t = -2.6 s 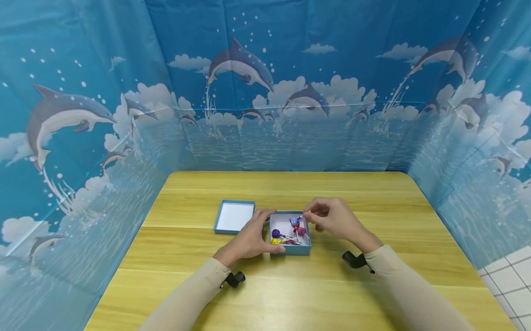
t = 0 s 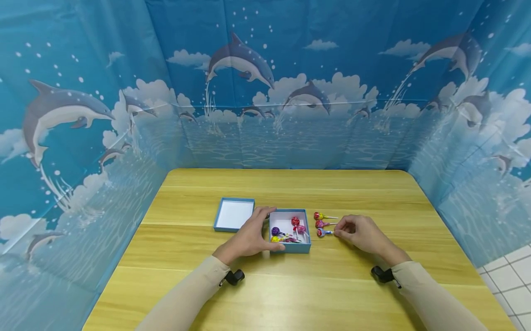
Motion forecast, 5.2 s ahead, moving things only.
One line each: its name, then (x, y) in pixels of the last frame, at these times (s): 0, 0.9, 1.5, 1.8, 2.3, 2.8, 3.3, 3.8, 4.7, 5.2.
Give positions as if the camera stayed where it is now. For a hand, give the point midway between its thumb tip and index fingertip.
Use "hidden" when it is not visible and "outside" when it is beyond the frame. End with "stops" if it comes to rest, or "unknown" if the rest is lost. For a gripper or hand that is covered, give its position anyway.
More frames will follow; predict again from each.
right hand: (344, 232) (344, 232) (339, 227) (331, 226) (316, 229) (296, 231) (287, 238) (289, 238) (293, 229) (299, 224)

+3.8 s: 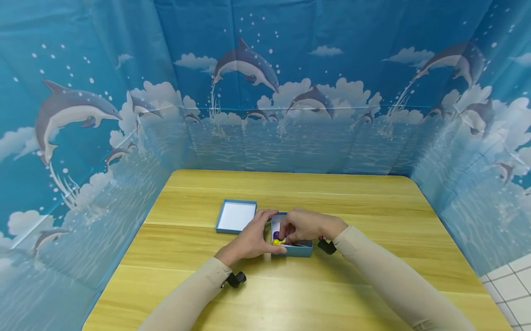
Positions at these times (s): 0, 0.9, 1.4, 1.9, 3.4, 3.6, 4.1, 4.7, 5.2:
purple lollipop: (276, 235) (282, 236) (287, 229) hidden (326, 243) stops
right hand: (291, 241) (294, 232) (301, 227) unknown

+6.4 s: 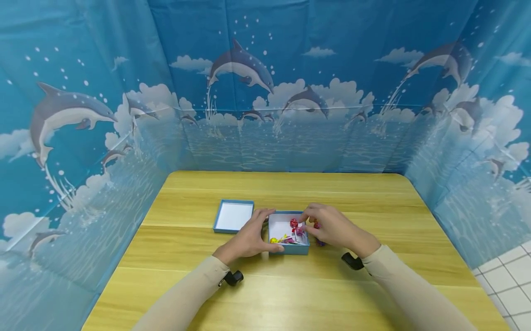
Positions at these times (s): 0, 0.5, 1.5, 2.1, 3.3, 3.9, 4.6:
yellow lollipop: (274, 241) (274, 241) (275, 241) (276, 237) (290, 227) (315, 232) (323, 244)
right hand: (309, 227) (291, 233) (290, 242) (291, 238) (305, 227) (329, 234) (338, 247)

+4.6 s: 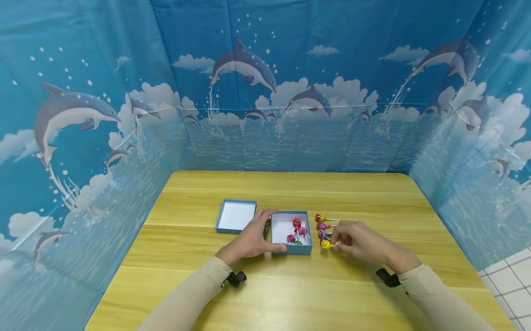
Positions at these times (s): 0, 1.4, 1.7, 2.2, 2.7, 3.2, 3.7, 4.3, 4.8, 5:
pink lollipop: (291, 238) (291, 238) (291, 238) (291, 238) (291, 238) (290, 238) (288, 232) (294, 222) (309, 214) (316, 212)
right hand: (342, 247) (340, 249) (334, 240) (315, 229) (300, 234) (299, 240) (297, 228) (305, 216) (321, 212) (327, 210)

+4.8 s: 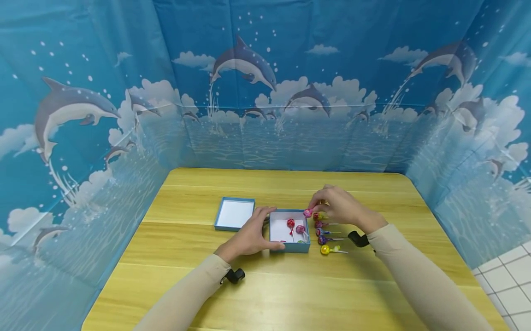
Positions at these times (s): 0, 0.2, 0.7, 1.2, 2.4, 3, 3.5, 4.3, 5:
pink lollipop: (308, 212) (314, 211) (330, 211) (342, 216) (342, 219) hidden hidden hidden hidden
right hand: (319, 210) (326, 208) (343, 210) (355, 216) (354, 217) (344, 210) (323, 215) (294, 231) (307, 240)

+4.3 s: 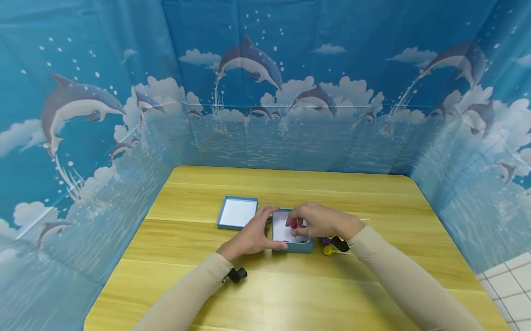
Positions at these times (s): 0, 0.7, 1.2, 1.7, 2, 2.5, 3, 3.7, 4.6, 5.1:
green lollipop: hidden hidden (307, 241) (301, 240) (297, 240) (295, 235) (302, 223) (326, 212) (350, 225) (349, 227)
right hand: (297, 231) (310, 241) (310, 234) unknown

